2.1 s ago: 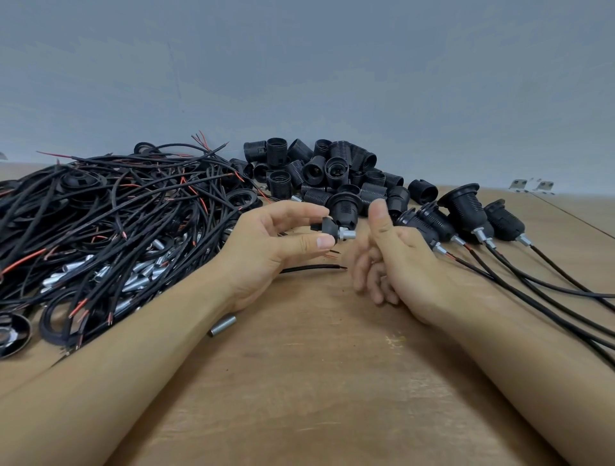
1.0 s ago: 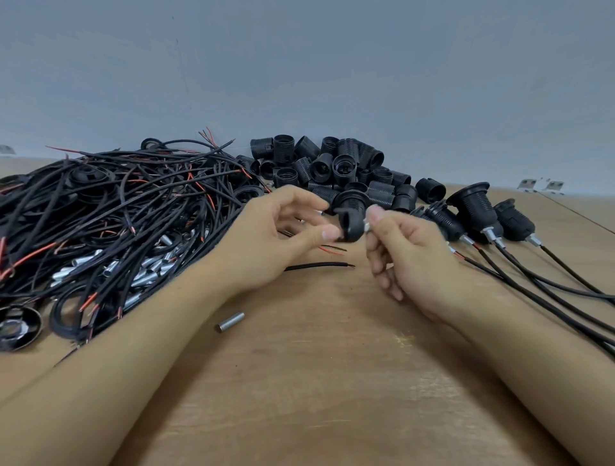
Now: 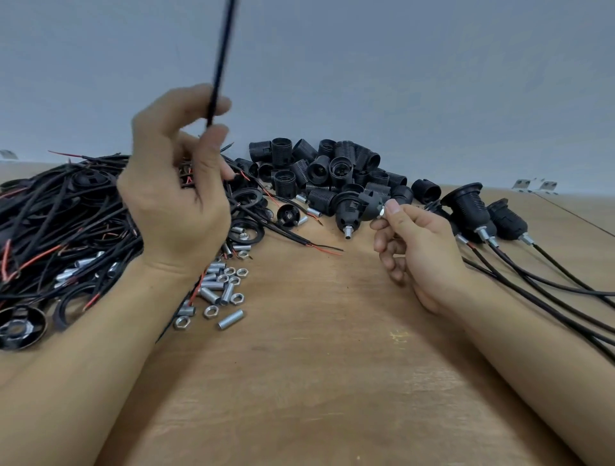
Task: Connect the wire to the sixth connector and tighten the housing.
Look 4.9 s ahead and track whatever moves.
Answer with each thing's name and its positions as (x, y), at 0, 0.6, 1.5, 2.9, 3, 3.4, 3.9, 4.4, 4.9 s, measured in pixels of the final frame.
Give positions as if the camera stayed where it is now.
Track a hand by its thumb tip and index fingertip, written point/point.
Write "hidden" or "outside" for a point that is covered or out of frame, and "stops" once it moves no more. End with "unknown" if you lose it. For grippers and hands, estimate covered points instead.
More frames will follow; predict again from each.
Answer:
black socket cap with metal stem: (371, 205) (411, 203) (392, 201) (381, 239) (386, 262) (392, 263) (398, 263) (403, 263) (409, 269)
black two-core cable: (218, 77) (350, 199) (339, 208) (341, 231) (349, 250) (355, 239) (358, 227) (434, 298) (443, 304)
left hand: (208, 119)/(201, 92) (294, 196)/(310, 195) (290, 196)/(301, 198) (308, 222)/(309, 223) (330, 240)/(333, 234) (323, 230)/(329, 220) (340, 222)/(340, 219) (340, 211)/(343, 203) (329, 200)/(315, 174)
right hand: (386, 199)/(374, 227) (419, 196)/(421, 226) (408, 183)/(406, 185) (378, 247)/(366, 220) (342, 260)/(339, 238) (352, 247)/(340, 239) (354, 233)/(357, 237) (411, 191)/(408, 200) (401, 199)/(397, 207)

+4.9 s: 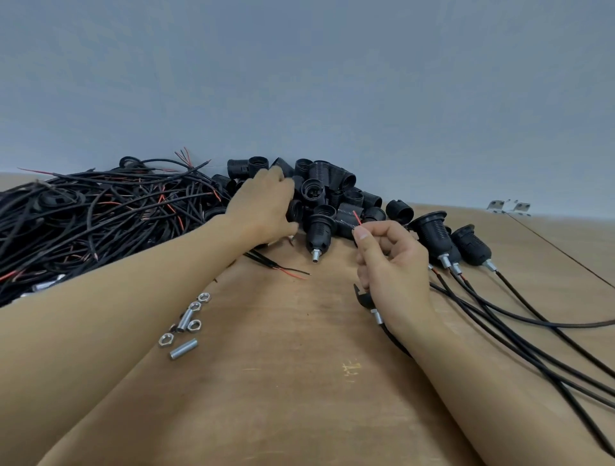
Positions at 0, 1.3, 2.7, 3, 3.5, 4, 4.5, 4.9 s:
black socket cap with metal stem: (365, 299) hidden hidden hidden hidden hidden (352, 326) (314, 291)
black two-core cable: (392, 338) (339, 283) (342, 280) (330, 291) (335, 293) (324, 289) (403, 363) (374, 349)
black threaded socket body: hidden (272, 267) (278, 275) (277, 276) (281, 276) (275, 270) (271, 269) (279, 275)
left hand: (299, 222)/(286, 196) (279, 229)/(277, 268) (284, 237)/(296, 270) (285, 240)/(288, 278) (276, 234)/(278, 277) (269, 230)/(269, 271) (265, 227)/(255, 267) (276, 232)/(264, 271)
right hand: (360, 229)/(356, 238) (304, 270)/(312, 279) (305, 261)/(294, 248) (294, 269)/(295, 273) (296, 272)/(298, 278) (287, 264)/(287, 267) (335, 357)/(329, 315) (308, 317)/(308, 261)

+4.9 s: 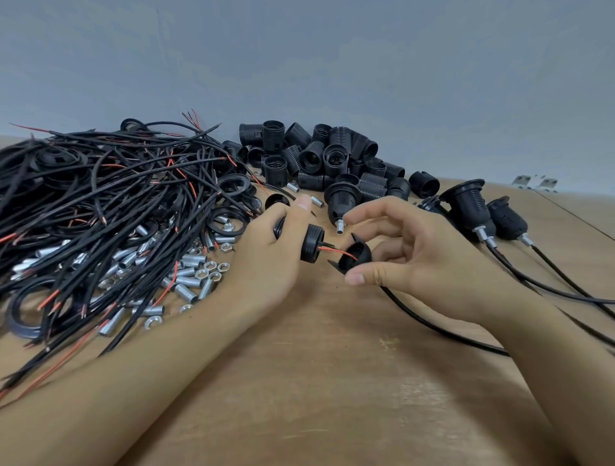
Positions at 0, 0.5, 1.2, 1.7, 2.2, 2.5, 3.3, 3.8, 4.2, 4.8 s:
black socket cap with metal stem: (356, 258) (346, 250) (343, 256) (342, 251) (348, 249) (354, 243) (367, 229) (370, 233) (367, 233) (363, 234)
black two-core cable: (423, 322) (459, 332) (371, 264) (374, 268) (378, 264) (384, 261) (402, 245) (403, 251) (400, 252) (395, 252)
black threaded socket body: (309, 242) (316, 248) (319, 255) (325, 250) (318, 245) (324, 238) (337, 224) (341, 228) (340, 228) (336, 231)
black plastic shade ring: hidden hidden hidden hidden hidden (244, 189) (313, 221) (322, 222) (323, 223) (318, 228)
left hand: (309, 193)/(292, 239) (317, 220)/(316, 243) (286, 195)/(335, 222) (310, 204)/(323, 235) (240, 226)/(231, 216) (249, 186)/(251, 192) (308, 208)/(313, 202) (324, 238)/(324, 199) (285, 197)/(305, 191) (272, 183)/(301, 194)
right hand: (353, 285)/(344, 226) (347, 252)/(327, 231) (326, 273)/(312, 234) (323, 266)/(304, 217) (330, 263)/(325, 234) (336, 255)/(329, 228) (347, 250)/(347, 206) (351, 249)/(349, 214) (347, 246)/(350, 213) (345, 245)/(342, 217)

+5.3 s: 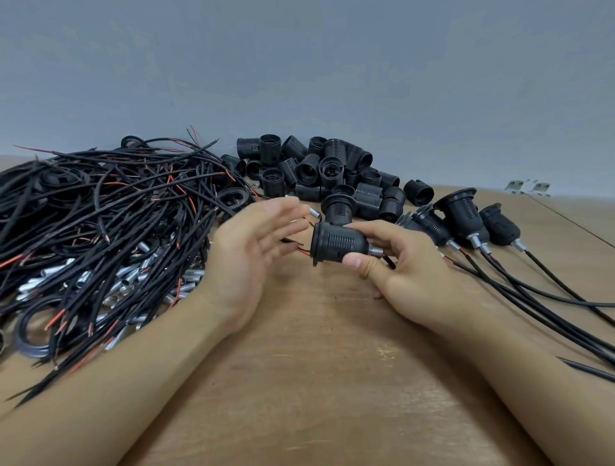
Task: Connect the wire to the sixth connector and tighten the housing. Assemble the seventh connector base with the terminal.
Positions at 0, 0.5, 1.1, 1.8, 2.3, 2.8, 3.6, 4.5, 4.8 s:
black socket cap with metal stem: (359, 246) (432, 191) (442, 215) (443, 221) stops
black two-core cable: (389, 262) (458, 214) (550, 311) (517, 300) stops
black threaded socket body: (333, 243) (412, 180) (428, 205) (430, 209) stops
black plastic shade ring: (318, 241) (399, 172) (409, 185) (421, 200) stops
threaded metal tube: hidden hidden hidden hidden hidden (244, 224) hidden (341, 238) (343, 234)
left hand: (283, 208)/(302, 207) (293, 221)/(315, 210) (267, 233)/(273, 225) (234, 239)/(235, 230) (239, 237)/(230, 243) (243, 223)/(242, 225) (348, 242)/(343, 233) (337, 229)/(329, 222) (333, 237)/(322, 229)
right hand: (342, 255)/(339, 229) (410, 197)/(423, 170) (422, 206)/(417, 190) (372, 229)/(360, 220) (366, 234)/(355, 227) (367, 234)/(356, 228) (337, 253)/(324, 253) (352, 239)/(332, 241) (358, 245)/(339, 228)

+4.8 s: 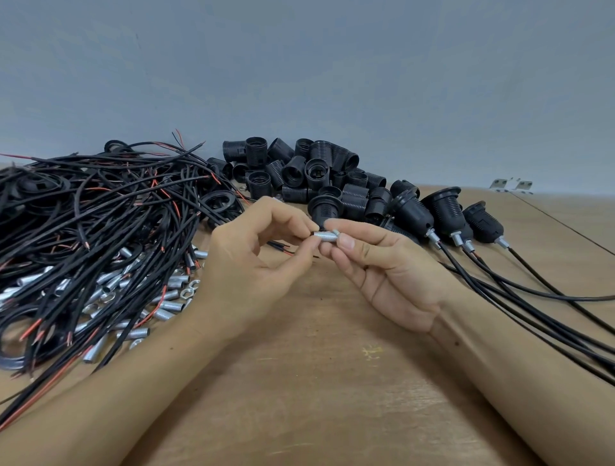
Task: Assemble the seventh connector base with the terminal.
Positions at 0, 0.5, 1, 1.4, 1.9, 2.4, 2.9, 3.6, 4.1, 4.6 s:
threaded metal tube: (325, 235) (325, 238) (325, 244) (325, 240) (322, 238) (328, 249) (327, 268) (334, 260) (338, 234) (335, 240)
metal hex nut: (336, 235) (338, 238) (336, 244) (335, 241) (327, 238) (330, 249) (332, 253) (335, 257) (343, 233) (339, 238)
black socket cap with metal stem: (260, 220) (260, 220) (260, 220) (260, 220) (260, 220) (260, 220) (260, 220) (264, 220) (256, 198) (258, 200)
pile of black cables: (93, 231) (93, 231) (93, 231) (93, 231) (93, 231) (93, 231) (93, 231) (93, 231) (93, 231) (68, 229)
left hand: (315, 239)/(303, 231) (319, 240)/(293, 241) (319, 250)/(297, 242) (312, 243)/(282, 242) (311, 242)/(271, 241) (321, 250)/(277, 248) (329, 272)/(303, 256) (283, 240)/(273, 241) (267, 207)/(243, 179) (186, 210)/(185, 201)
right hand: (341, 246)/(322, 229) (339, 245)/(327, 230) (334, 224)/(330, 262) (370, 202)/(319, 266) (400, 190)/(328, 242) (347, 215)/(330, 248) (324, 255)/(309, 274) (333, 248)/(324, 254) (345, 228)/(339, 231) (341, 231)/(335, 234)

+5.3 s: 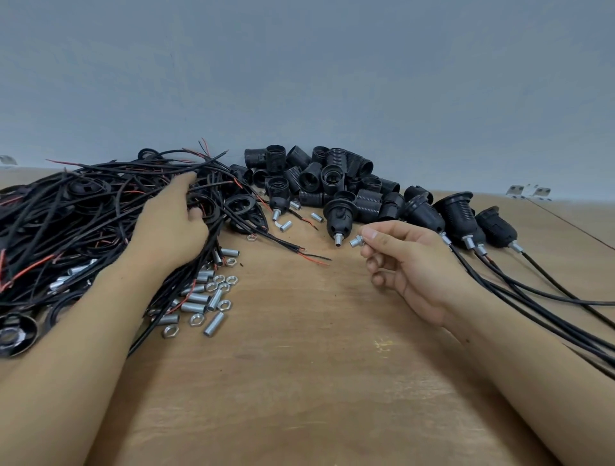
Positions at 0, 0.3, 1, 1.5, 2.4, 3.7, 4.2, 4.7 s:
threaded metal tube: (357, 241) (356, 243) (351, 249) stops
metal hex nut: (361, 239) (359, 241) (354, 247) stops
pile of black cables: (113, 225) (100, 220) (86, 231) (85, 231) (97, 229) (93, 237) (104, 232) (103, 228)
left hand: (191, 210)/(194, 176) (190, 219)/(180, 211) (191, 228)/(188, 217) (205, 231)/(200, 227) (146, 214)/(103, 205) (149, 226)/(142, 223) (120, 228)/(106, 200) (140, 203)/(139, 198)
right hand: (360, 233)/(356, 235) (358, 235)/(355, 237) (356, 241)/(349, 242) stops

